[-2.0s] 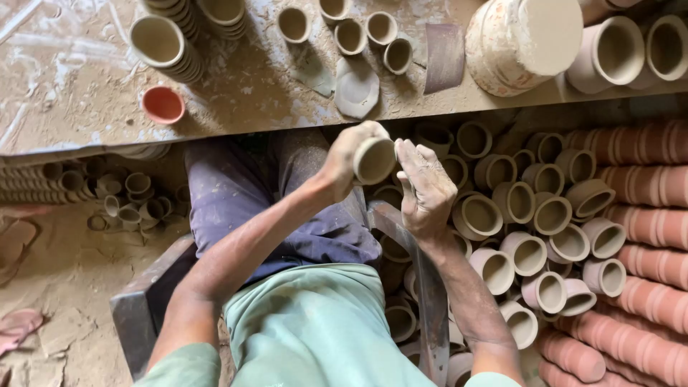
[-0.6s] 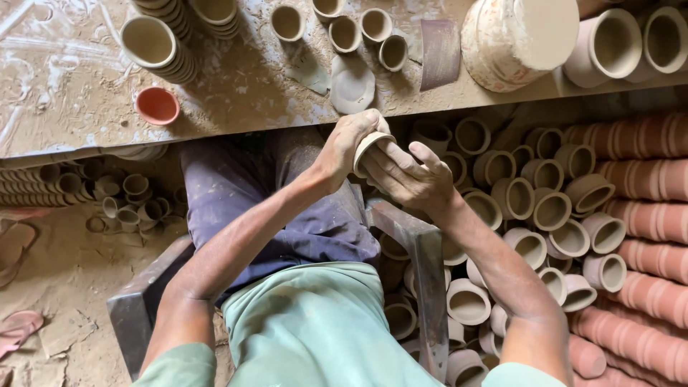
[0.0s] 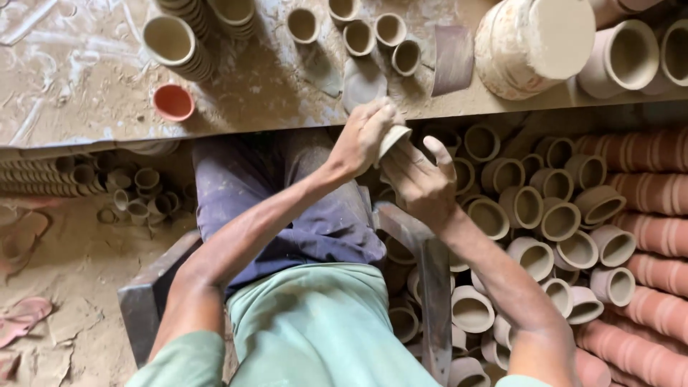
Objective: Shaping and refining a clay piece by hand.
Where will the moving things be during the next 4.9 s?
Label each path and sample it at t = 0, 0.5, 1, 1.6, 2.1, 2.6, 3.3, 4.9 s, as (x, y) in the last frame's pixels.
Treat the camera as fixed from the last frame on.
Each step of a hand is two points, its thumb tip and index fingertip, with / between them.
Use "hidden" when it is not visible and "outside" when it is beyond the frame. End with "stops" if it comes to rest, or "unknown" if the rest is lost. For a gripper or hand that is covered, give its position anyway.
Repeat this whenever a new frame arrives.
small clay cup: (391, 142) (355, 103) (371, 148) (382, 144) (334, 73) outside (233, 6) (233, 6)
small clay cup: (302, 26) (302, 26) (302, 26) (302, 26) (302, 26) (302, 26) (302, 26) (348, 140)
small grey-green smoothing scrap: hidden (450, 151) (396, 151) (408, 154) (417, 156) (407, 206) (407, 205) (400, 148)
left hand: (390, 108)/(394, 126) (346, 68)/(356, 83) (371, 107)/(386, 130) (381, 105)/(391, 130) (346, 58)/(339, 42) (246, 12)/(230, 13) (267, 18)/(256, 8) (348, 137)/(341, 116)
right hand: (374, 183)/(375, 171) (474, 155)/(454, 138) (376, 186)/(378, 160) (377, 158)/(374, 144) (431, 162)/(410, 143) (412, 218)/(407, 199) (410, 220)/(408, 201) (418, 151)/(409, 145)

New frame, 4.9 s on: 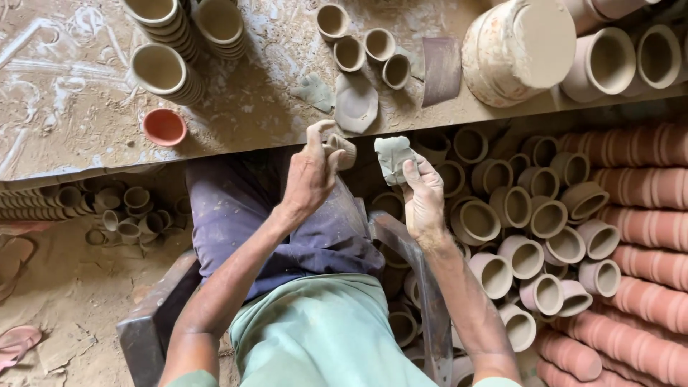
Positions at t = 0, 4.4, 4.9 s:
small clay cup: (341, 152) (350, 184) (343, 143)
small grey-green smoothing scrap: (393, 158) (378, 169) (360, 140)
left hand: (340, 149)/(332, 126) (372, 173)/(366, 169) (349, 142)/(351, 141)

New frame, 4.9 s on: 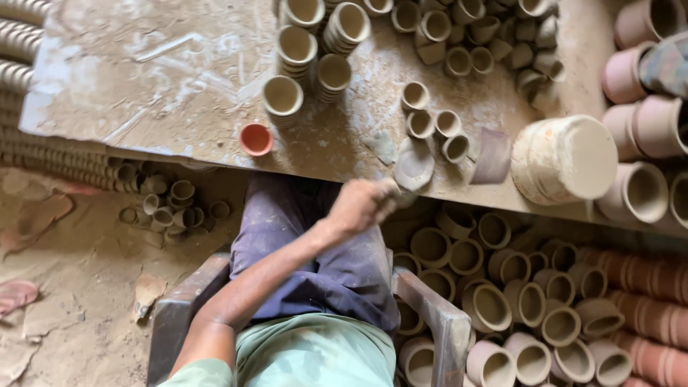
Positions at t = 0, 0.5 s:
small clay cup: (387, 196) (379, 148)
small grey-green smoothing scrap: (402, 197) (383, 161)
left hand: (393, 196)/(394, 196) (385, 147)/(392, 144)

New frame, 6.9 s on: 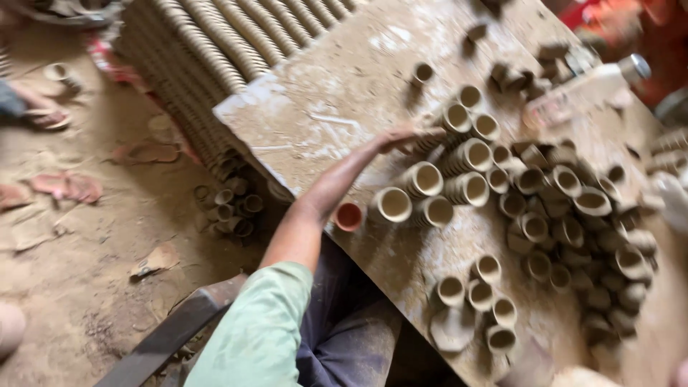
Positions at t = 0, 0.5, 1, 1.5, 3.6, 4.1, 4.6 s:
small clay cup: (450, 291) (450, 291) (450, 291) (445, 271) (468, 254) stops
flat round grey pad: (451, 328) (451, 328) (451, 328) (451, 328) (489, 323) (472, 324) (469, 337)
left hand: (446, 132)/(439, 108) (449, 142)/(445, 123) (491, 306)/(515, 295) (451, 285)/(454, 280) (487, 322)/(487, 319) (467, 314)/(479, 304) (465, 323)/(471, 319)

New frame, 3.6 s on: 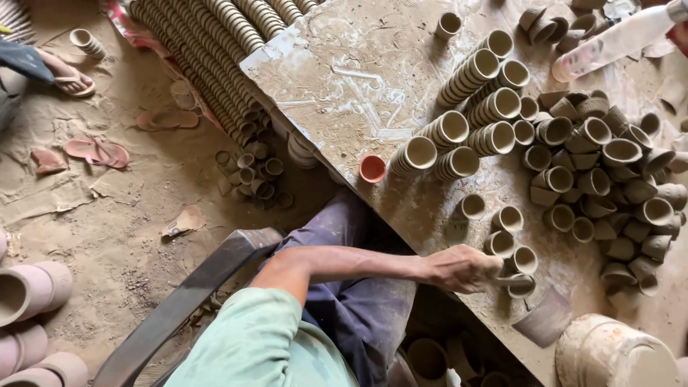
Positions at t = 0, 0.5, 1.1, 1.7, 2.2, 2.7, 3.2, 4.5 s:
small clay cup: (500, 244) (500, 244) (500, 244) (500, 244) (500, 244) (500, 244) (498, 251) (475, 332)
small grey-green smoothing scrap: hidden hidden outside (479, 357) (477, 291) (480, 284) stops
flat round grey pad: (489, 279) (471, 280) (468, 293) (462, 284) (467, 264) (475, 335) outside (453, 364)
left hand: (486, 277)/(486, 274) (466, 271)/(478, 260) (463, 279)/(470, 275) (466, 273)/(471, 274) (471, 250)/(474, 251) (474, 317)/(476, 317) (479, 256)/(480, 255) (481, 327)/(493, 323)

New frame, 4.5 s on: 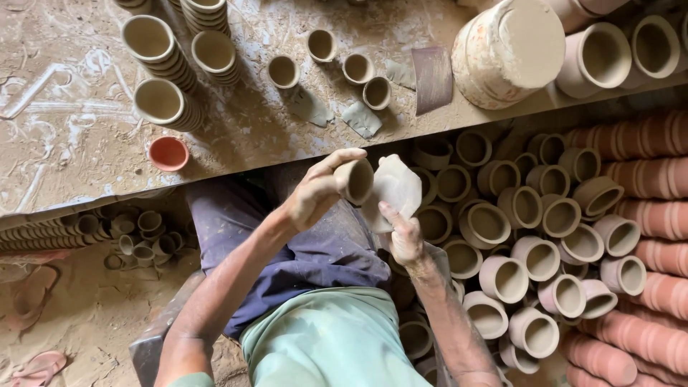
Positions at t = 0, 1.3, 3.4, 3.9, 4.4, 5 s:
small clay cup: (355, 181) (369, 189) (25, 260) (119, 244) hidden hidden
flat round grey pad: (393, 195) (404, 208) hidden hidden (384, 213) (400, 224)
left hand: (344, 180)/(361, 156) (368, 197)/(377, 166) (23, 268)/(42, 269) (130, 250)/(133, 245) (141, 243)/(134, 242) (306, 138)/(299, 101)
right hand: (387, 206)/(378, 199) (410, 175)/(397, 175) unknown

